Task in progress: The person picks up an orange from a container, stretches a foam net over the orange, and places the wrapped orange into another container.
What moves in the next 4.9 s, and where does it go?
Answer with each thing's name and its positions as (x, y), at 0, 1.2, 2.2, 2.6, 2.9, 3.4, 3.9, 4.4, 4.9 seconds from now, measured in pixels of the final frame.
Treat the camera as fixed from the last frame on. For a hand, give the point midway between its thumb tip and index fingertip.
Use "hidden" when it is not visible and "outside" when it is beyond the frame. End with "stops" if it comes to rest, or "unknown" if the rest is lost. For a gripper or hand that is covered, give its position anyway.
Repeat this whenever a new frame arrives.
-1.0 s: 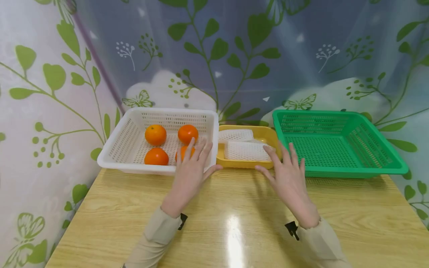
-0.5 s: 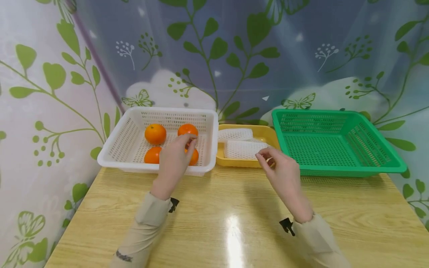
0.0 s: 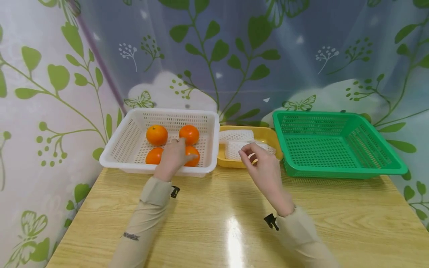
orange: (190, 156) (202, 145) (229, 154) (240, 164) (243, 174) (242, 186) (239, 191) stops
left hand: (192, 149) (206, 143) (226, 155) (239, 161) (245, 169) (244, 181) (242, 185) stops
right hand: (239, 152) (211, 142) (228, 152) (240, 163) (244, 172) (240, 183) (239, 188) (245, 187) (249, 149)

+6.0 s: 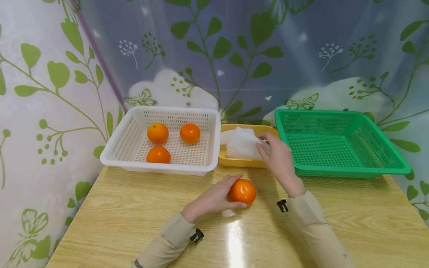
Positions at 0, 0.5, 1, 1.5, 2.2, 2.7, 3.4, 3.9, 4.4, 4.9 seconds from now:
white foam net: (247, 143) (253, 136) (263, 141) (261, 150) (251, 166) (252, 172) (250, 174) (241, 188) (239, 192) (240, 193)
left hand: (243, 187) (243, 179) (243, 164) (239, 157) (236, 154) (242, 160) (240, 163) (232, 171) (231, 176) (230, 176)
right hand: (256, 141) (262, 139) (264, 139) (257, 150) (252, 156) (247, 163) (253, 163) (250, 174) (249, 178) (249, 181)

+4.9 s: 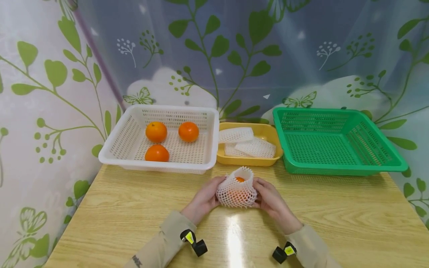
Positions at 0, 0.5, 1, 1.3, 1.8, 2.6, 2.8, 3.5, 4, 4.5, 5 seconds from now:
orange: (237, 191) (237, 190) (239, 184) (241, 185) (241, 186) (237, 176) (237, 176) (245, 169) (246, 174) (249, 175) (269, 156)
white foam net: (237, 190) (237, 188) (240, 184) (241, 186) (242, 188) (238, 179) (238, 180) (244, 172) (246, 176) (249, 177) (269, 158)
left hand: (228, 175) (227, 172) (230, 165) (231, 165) (233, 167) (228, 160) (229, 161) (232, 160) (240, 160) (241, 159) (241, 154)
right hand: (247, 179) (247, 177) (247, 170) (248, 170) (247, 171) (250, 169) (250, 170) (246, 167) (244, 169) (245, 170) (269, 150)

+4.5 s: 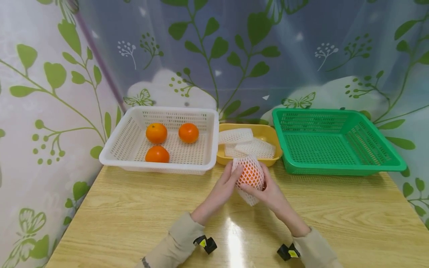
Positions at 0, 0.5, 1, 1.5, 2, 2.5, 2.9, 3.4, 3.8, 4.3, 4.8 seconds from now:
orange: (249, 175) (268, 156) (307, 131) (298, 147) (298, 148) (299, 150) stops
orange: (158, 156) (158, 156) (158, 156) (158, 156) (158, 156) (158, 156) (159, 155) (162, 149) (173, 136) (206, 147) (222, 157)
white foam net: (249, 177) (269, 158) (306, 131) (297, 147) (297, 148) (298, 150) stops
left hand: (241, 160) (241, 155) (225, 152) (207, 145) (184, 134) (165, 135) (167, 148) (169, 142) (182, 135) (208, 144) (225, 152)
right hand: (245, 170) (268, 151) (302, 128) (293, 142) (291, 143) (292, 139) (282, 139) (256, 146) (231, 151) (216, 149) (224, 156)

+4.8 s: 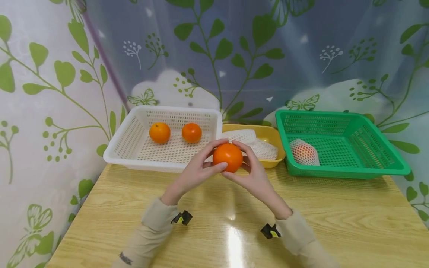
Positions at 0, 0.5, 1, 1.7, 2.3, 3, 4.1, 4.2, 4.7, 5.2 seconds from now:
orange: (227, 158) (241, 174) (241, 185) (241, 191) (241, 193) stops
white foam net: (261, 150) (261, 150) (261, 150) (261, 150) (261, 150) (252, 149) (255, 138) (256, 139) (261, 136) (264, 135)
left hand: (228, 152) (241, 167) (243, 180) (242, 185) (242, 186) (242, 187) (242, 186) (242, 186) (242, 187) (241, 167)
right hand: (227, 157) (240, 173) (240, 183) (240, 187) (251, 172) (248, 149) (261, 136) (262, 134) (269, 129) (276, 133)

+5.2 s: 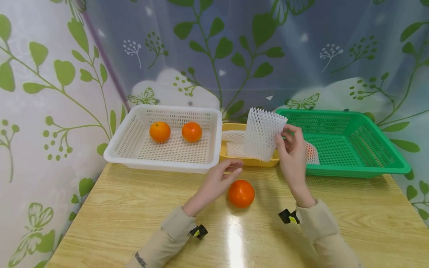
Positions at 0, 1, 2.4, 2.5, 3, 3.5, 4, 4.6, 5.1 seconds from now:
orange: (241, 194) (241, 194) (241, 194) (241, 194) (241, 194) (241, 194) (241, 194) (240, 187) (242, 185)
white foam net: (263, 133) (246, 146) (247, 167) (248, 166) (244, 183) (242, 189) (241, 193) (239, 187) (243, 186)
left hand: (241, 165) (230, 148) (243, 158) (243, 158) (239, 168) (234, 175) (232, 178) (231, 171) (232, 167)
right hand: (276, 131) (260, 150) (250, 160) (252, 159) (254, 168) (252, 177) (250, 180) (250, 173) (250, 171)

